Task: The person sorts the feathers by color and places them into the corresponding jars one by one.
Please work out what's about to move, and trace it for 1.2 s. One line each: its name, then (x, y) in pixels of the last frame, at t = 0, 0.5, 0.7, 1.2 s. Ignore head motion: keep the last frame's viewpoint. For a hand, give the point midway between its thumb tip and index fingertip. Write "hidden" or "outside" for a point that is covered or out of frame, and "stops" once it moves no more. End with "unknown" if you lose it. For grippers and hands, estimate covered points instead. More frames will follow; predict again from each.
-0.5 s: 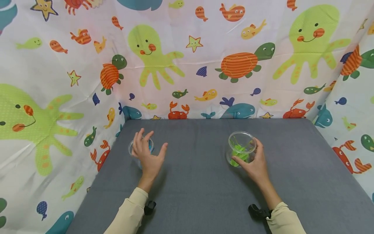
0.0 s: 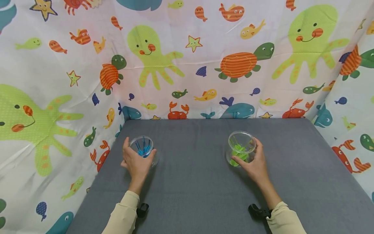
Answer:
clear jar with blue feathers: (144, 153) (167, 151) (176, 151) (186, 152)
clear jar with green feathers: (240, 149) (238, 151) (235, 153) (231, 153)
left hand: (145, 142) (169, 143) (179, 144) (188, 144)
right hand: (244, 147) (241, 149) (239, 150) (234, 151)

